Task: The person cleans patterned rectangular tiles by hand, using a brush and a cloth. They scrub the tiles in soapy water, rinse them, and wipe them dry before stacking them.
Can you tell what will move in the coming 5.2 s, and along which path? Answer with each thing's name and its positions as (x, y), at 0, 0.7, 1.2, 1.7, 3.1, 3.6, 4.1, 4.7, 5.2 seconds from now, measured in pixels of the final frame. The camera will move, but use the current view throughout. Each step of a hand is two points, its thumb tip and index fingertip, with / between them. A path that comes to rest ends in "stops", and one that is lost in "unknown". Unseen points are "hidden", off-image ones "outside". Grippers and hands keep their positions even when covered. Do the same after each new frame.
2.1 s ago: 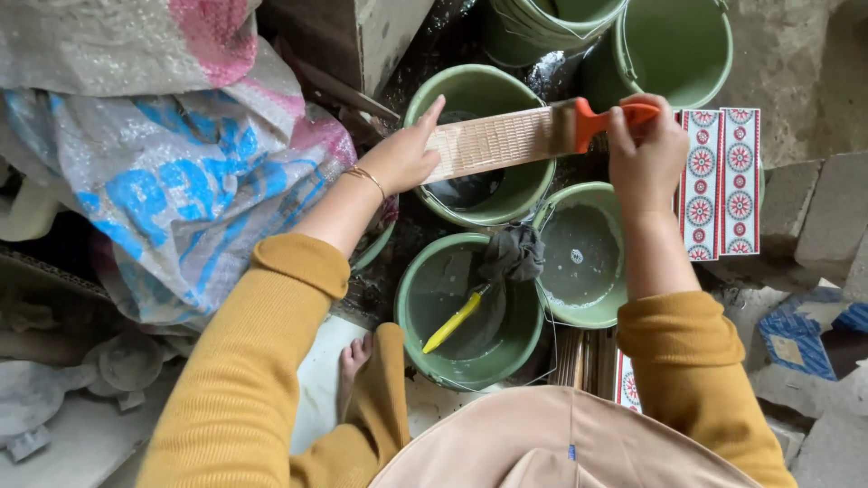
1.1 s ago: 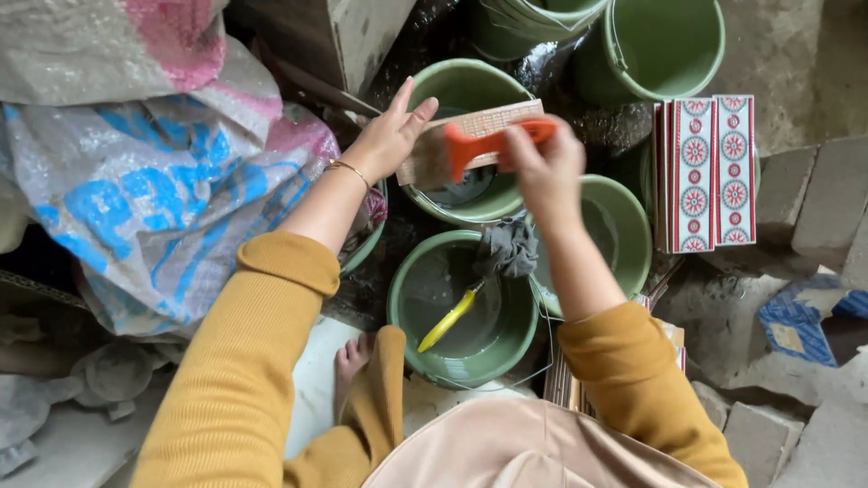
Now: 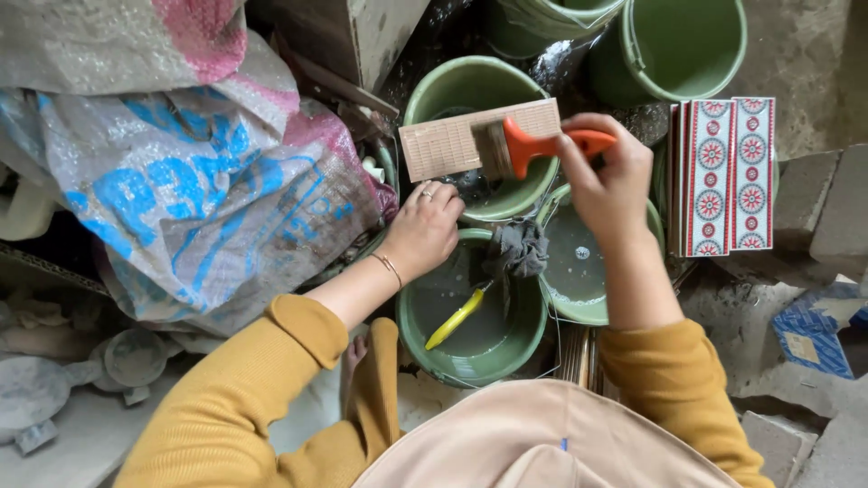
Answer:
rectangular tile with red floral pattern and tan back: (475, 141) (475, 141) (475, 141) (475, 141) (493, 133) (497, 130) (490, 139) (494, 139) (499, 136)
orange-handled paintbrush: (532, 145) (444, 124) (470, 147) (499, 139) (507, 159) (512, 137) (539, 142) (486, 176) (493, 158)
left hand: (450, 226)/(456, 213) (469, 238)/(465, 198) (468, 240)/(465, 199) (468, 239)/(464, 198) (442, 178)/(451, 108) (443, 178)/(451, 107) (443, 178)/(452, 109) (442, 177)/(451, 109) (443, 177)/(442, 104)
right hand: (560, 145)/(560, 131) (460, 135)/(460, 116) (498, 148)/(500, 134) (524, 128)/(531, 117) (529, 155)/(537, 147) (534, 132)/(542, 125) (563, 144)/(570, 136) (494, 197)/(492, 190) (516, 170)/(520, 155)

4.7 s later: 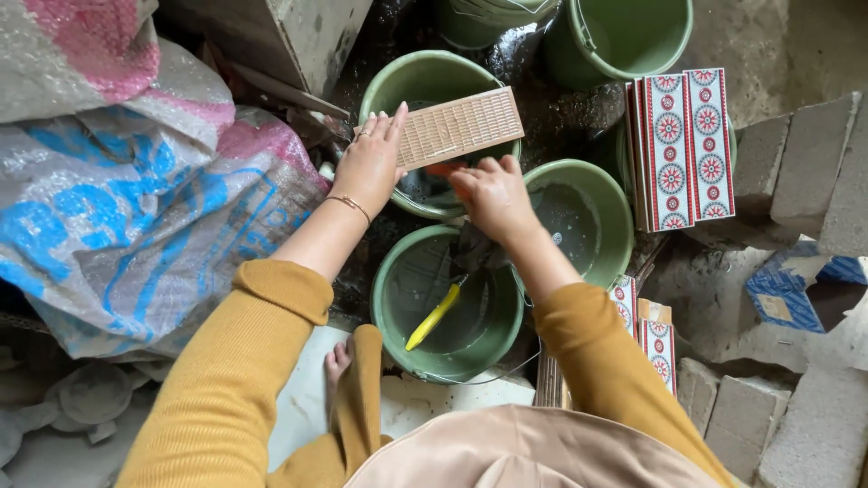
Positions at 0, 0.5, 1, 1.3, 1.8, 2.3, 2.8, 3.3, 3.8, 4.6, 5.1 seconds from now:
rectangular tile with red floral pattern and tan back: (445, 131) (450, 127) (443, 126) (449, 127) (447, 129) (455, 134) (449, 135) (465, 110) (467, 113) (453, 150) (450, 155)
orange-handled paintbrush: (445, 169) (444, 150) (447, 141) (554, 113) (557, 114) (605, 112) (596, 113) (619, 117) (638, 103) (613, 140) (607, 140)
left hand: (402, 175)/(402, 105) (404, 174)/(393, 100) (400, 176)/(398, 96) (402, 168)/(407, 98) (414, 157)/(408, 119) (407, 154)/(412, 129) (402, 143)/(408, 130) (405, 140)/(404, 120) (407, 140)/(407, 120) (425, 166)/(431, 158) (419, 172)/(431, 163)
right hand: (455, 189)/(452, 183) (469, 161)/(471, 145) (466, 141)/(470, 131) (576, 105)/(586, 97) (596, 122)/(597, 114) (635, 105)/(642, 102) (642, 134)/(638, 138) (664, 156)/(655, 159) (693, 140)/(681, 142) (663, 172)/(668, 169) (625, 140)/(636, 133)

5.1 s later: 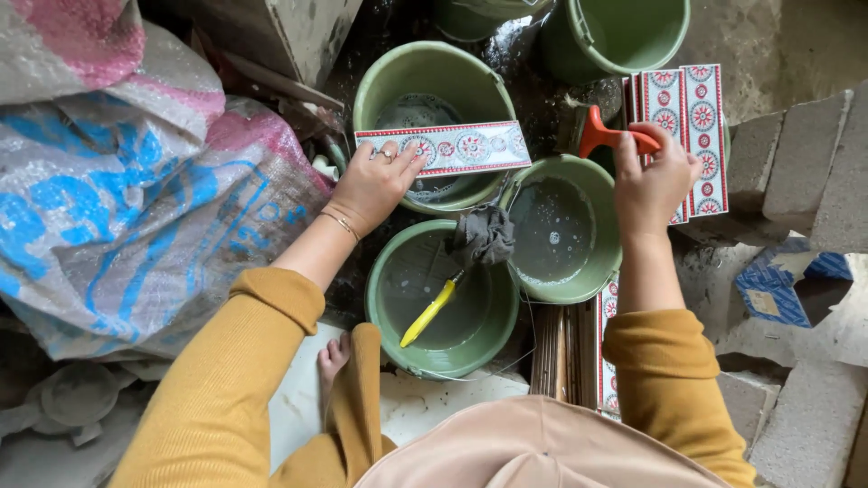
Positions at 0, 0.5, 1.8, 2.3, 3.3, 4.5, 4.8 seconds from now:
rectangular tile with red floral pattern and tan back: (443, 149) (434, 150) (467, 126) (500, 69) (427, 91) (471, 112) (472, 109)
orange-handled paintbrush: (602, 136) (573, 130) (632, 89) (726, 38) (447, 166) (638, 79) (614, 74)
left hand: (412, 167)/(424, 158) (404, 167)/(418, 158) (460, 177)/(452, 95) (471, 91)/(489, 40) (420, 102)/(417, 90) (452, 128)/(464, 106) (448, 127)/(460, 107)
right hand: (620, 136)/(631, 128) (592, 145)/(601, 133) (696, 107)/(693, 101) (835, 102)/(829, 73) (444, 175)/(458, 184) (716, 109)/(714, 97) (683, 110)/(688, 93)

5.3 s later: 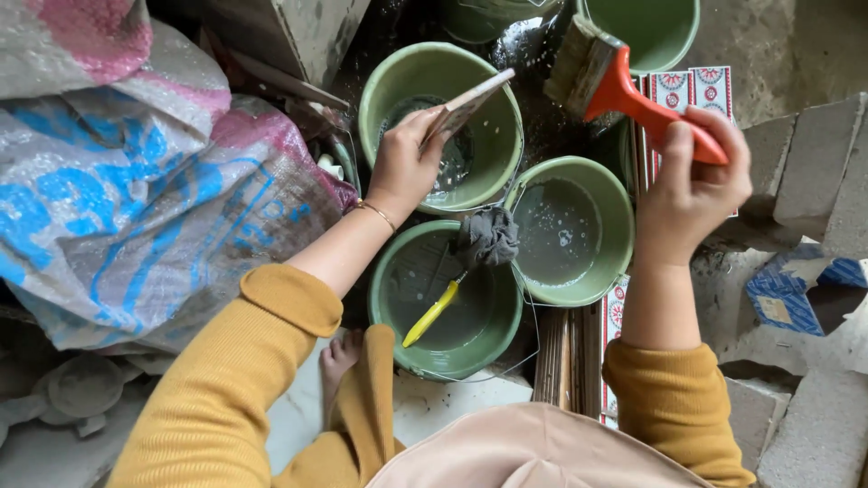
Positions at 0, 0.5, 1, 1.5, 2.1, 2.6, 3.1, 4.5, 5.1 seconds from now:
rectangular tile with red floral pattern and tan back: (464, 106) (441, 66) (437, 87) (431, 106) (530, 208) (462, 246) (480, 279) (445, 303) (450, 307)
orange-handled paintbrush: (624, 92) (531, 169) (541, 143) (477, 162) (493, 170) (508, 178) stops
yellow-handled paintbrush: (438, 308) (438, 308) (438, 308) (438, 308) (438, 308) (446, 332) (598, 309) (529, 318) (529, 327)
left hand: (443, 131)/(449, 107) (431, 71)/(424, 65) (432, 100)/(428, 86) (427, 116)/(419, 96) (521, 219)/(530, 197) (453, 255)/(458, 235) (479, 292)/(479, 271) (435, 257)/(441, 258) (451, 255)/(452, 256)
right hand: (685, 130)/(686, 114) (577, 186)/(579, 180) (597, 183)/(581, 176) (505, 166)/(512, 153) (467, 309)/(464, 298) (455, 342)/(449, 330) (614, 306)/(614, 298) (551, 328)/(551, 316) (552, 340)/(544, 342)

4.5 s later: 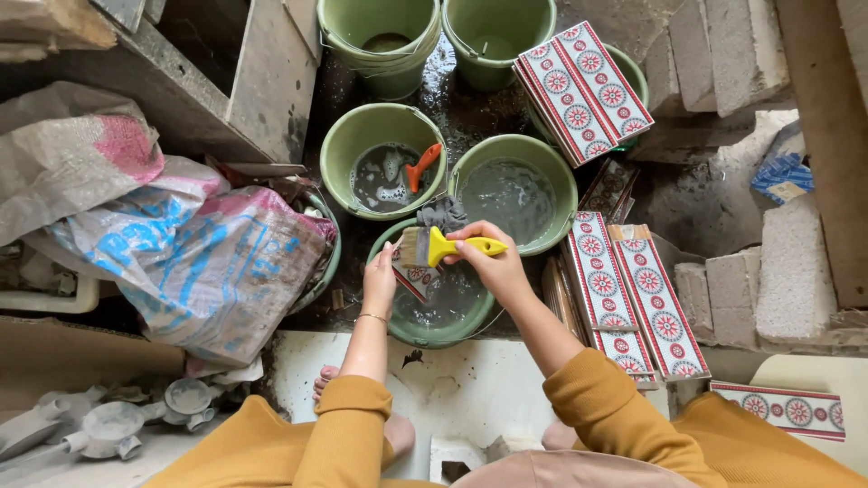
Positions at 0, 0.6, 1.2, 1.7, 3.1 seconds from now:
rectangular tile with red floral pattern and tan back: (415, 275) (418, 276) (419, 273) (413, 252) (443, 260)
yellow-handled paintbrush: (445, 247) (447, 253) (445, 249) (440, 266) (495, 214)
left hand: (389, 240)/(401, 243) (398, 233)/(408, 239) (395, 237)/(412, 242) (392, 237)/(406, 240) (430, 262)/(436, 245)
right hand: (456, 244)/(456, 237) (461, 253)/(459, 258) (462, 248)/(458, 250) (458, 261)/(454, 265) (517, 201)/(515, 202)

